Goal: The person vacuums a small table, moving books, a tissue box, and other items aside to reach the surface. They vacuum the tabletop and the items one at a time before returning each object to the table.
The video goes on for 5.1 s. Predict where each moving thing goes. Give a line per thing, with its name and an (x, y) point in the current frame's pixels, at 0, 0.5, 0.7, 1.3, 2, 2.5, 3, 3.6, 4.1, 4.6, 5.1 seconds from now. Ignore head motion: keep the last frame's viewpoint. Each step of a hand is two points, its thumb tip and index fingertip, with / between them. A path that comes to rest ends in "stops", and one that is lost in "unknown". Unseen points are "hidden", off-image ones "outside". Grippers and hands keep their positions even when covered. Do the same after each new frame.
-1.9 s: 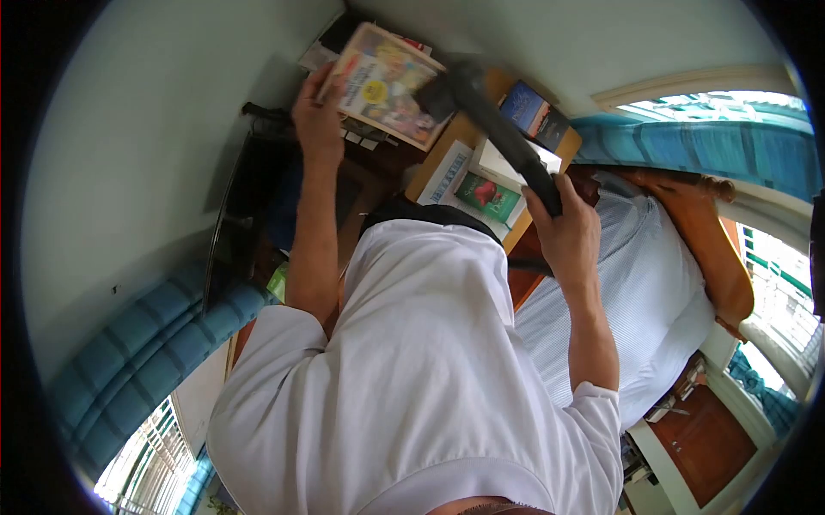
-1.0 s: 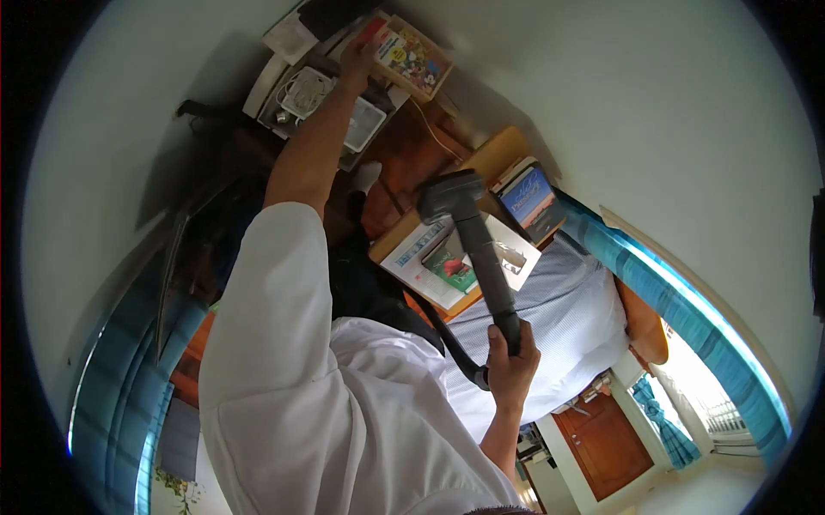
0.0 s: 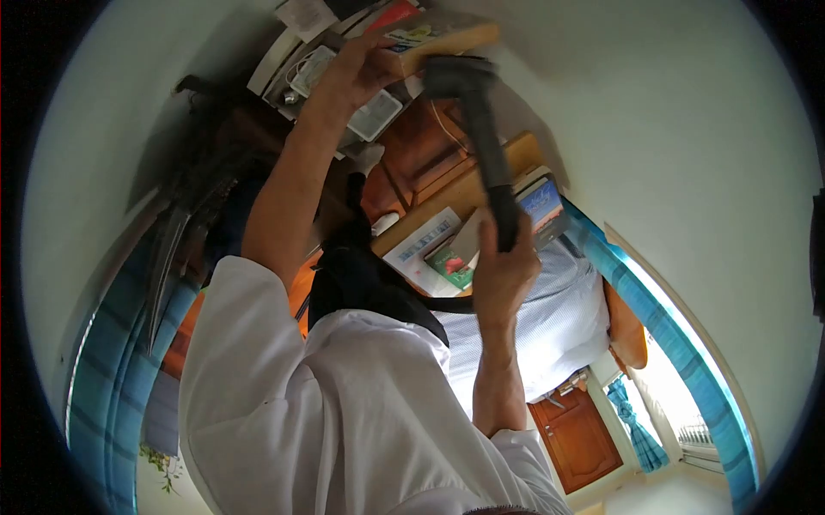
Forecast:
black vacuum wand with brush nozzle: (480, 126) (464, 136) (514, 137) (414, 185) (453, 167) (492, 183) (473, 167) (436, 170) (437, 185) (472, 172) (460, 184)
wooden box with colorful cartoon lid: (438, 39) (434, 50) (416, 62) (421, 68) (438, 80) (424, 49) (409, 33) stops
left hand: (389, 33)/(394, 38) (372, 56)/(378, 53) (359, 63)/(369, 60) (367, 73)/(357, 54) (410, 105)/(375, 50) (399, 22)/(387, 12) outside (393, 21)/(379, 16) (379, 25)/(374, 20) (371, 108)/(366, 108) (313, 37)/(308, 33)
right hand: (484, 215)/(504, 205) (475, 232)/(497, 216) (505, 225)/(525, 217) (456, 260)/(481, 245) (481, 262)/(502, 248) (509, 274)/(513, 268) (493, 251)/(500, 252) (464, 253)/(474, 252) (464, 265)/(473, 265) (489, 255)/(490, 263) (480, 257)/(484, 269)

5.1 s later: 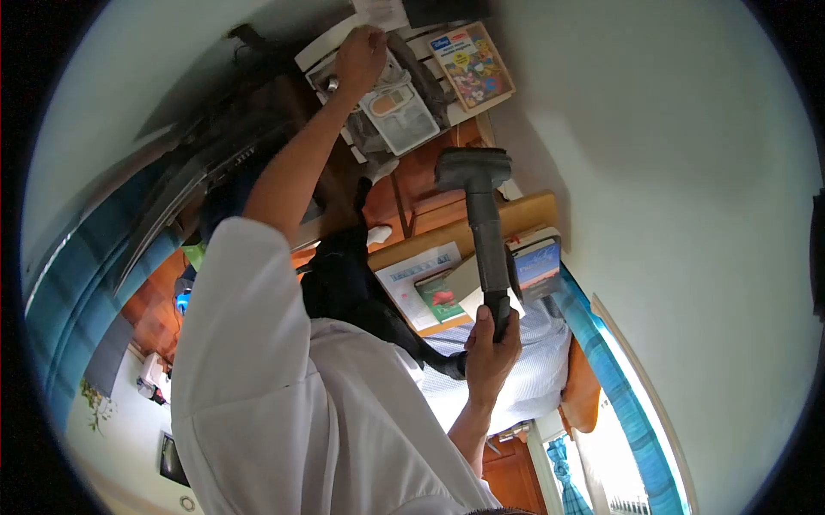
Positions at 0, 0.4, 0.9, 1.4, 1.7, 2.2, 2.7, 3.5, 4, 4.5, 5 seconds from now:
black vacuum wand with brush nozzle: (485, 229) (477, 232) (486, 226) (543, 234) (497, 321) (488, 407) (503, 420) (510, 445) (476, 453) (466, 461) (436, 449)
flat black case: (443, 10) (459, 10) (443, 11) (472, 176) (502, 278) (498, 398) (457, 425) (473, 452) (474, 439) (469, 439) (429, 401)
left hand: (383, 34)/(378, 28) (440, 5)/outside (424, 3)/outside (441, 155)/(441, 135) (448, 236)/(454, 215) (444, 316)/(456, 285) (432, 353)/(438, 308) (428, 369)/(440, 350) (427, 351)/(435, 346) (432, 371)/(435, 347) (363, 320)/(386, 296)
right hand: (486, 302)/(484, 314) (480, 311)/(483, 314) (485, 307)/(490, 303) (529, 314)/(518, 302) (489, 380)/(486, 364) (477, 438)/(484, 417) (484, 442)/(497, 427) (480, 465)/(484, 445) (456, 464)/(465, 449) (453, 471)/(463, 454) (452, 464)/(457, 443)

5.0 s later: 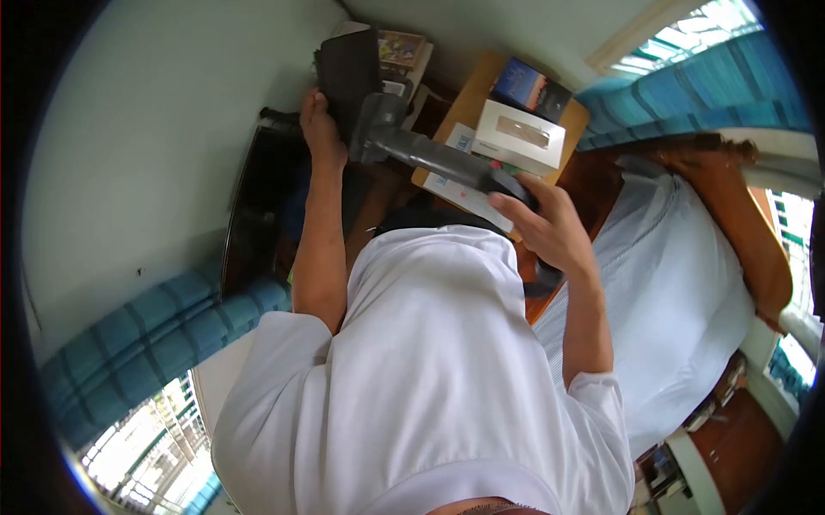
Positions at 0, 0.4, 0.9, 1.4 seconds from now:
black vacuum wand with brush nozzle: (432, 154) (426, 116) (395, 193) (336, 122)
flat black case: (349, 80) (338, 124) (324, 149) (291, 171)
left hand: (318, 91)/(329, 81) (352, 100)/(381, 95) (319, 132)/(377, 99) (298, 159)/(351, 140)
right hand: (495, 191)/(505, 187) (496, 163)/(503, 172) (491, 211)/(493, 216) (421, 137)/(434, 152)

